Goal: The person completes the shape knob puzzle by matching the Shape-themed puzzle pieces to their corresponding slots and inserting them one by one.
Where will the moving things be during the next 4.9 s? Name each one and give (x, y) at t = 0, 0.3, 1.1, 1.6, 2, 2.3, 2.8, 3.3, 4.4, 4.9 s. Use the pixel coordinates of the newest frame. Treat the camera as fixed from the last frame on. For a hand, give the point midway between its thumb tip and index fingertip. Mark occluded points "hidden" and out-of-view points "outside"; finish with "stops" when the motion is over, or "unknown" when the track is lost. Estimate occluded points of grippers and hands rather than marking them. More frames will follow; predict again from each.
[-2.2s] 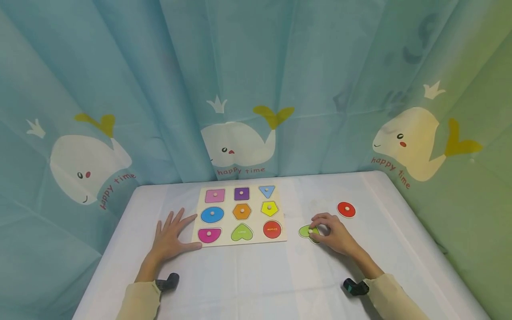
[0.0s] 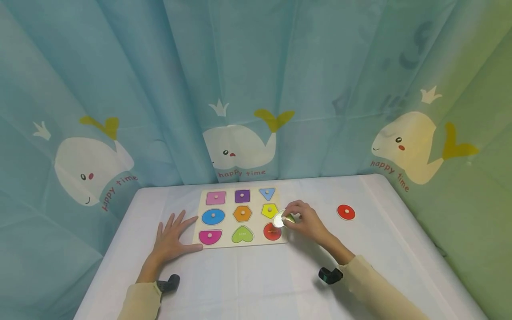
green heart puzzle piece: (283, 220) (267, 221) (243, 233) stops
right hand: (283, 221) (266, 222) (241, 235) (241, 234) (241, 235) (241, 235) (241, 234) (267, 218) (337, 203) (346, 209)

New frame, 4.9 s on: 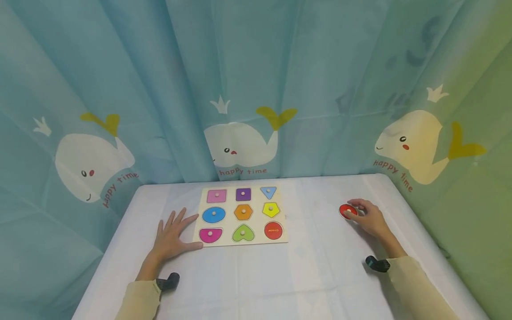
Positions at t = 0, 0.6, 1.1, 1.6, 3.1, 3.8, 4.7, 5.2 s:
red circle puzzle piece: (348, 212) (348, 211) (348, 212) (348, 212) (327, 208) (296, 213) (275, 227) (273, 229)
right hand: (348, 209) (350, 212) (350, 213) (350, 213) (329, 208) (297, 215) (275, 230) (273, 232)

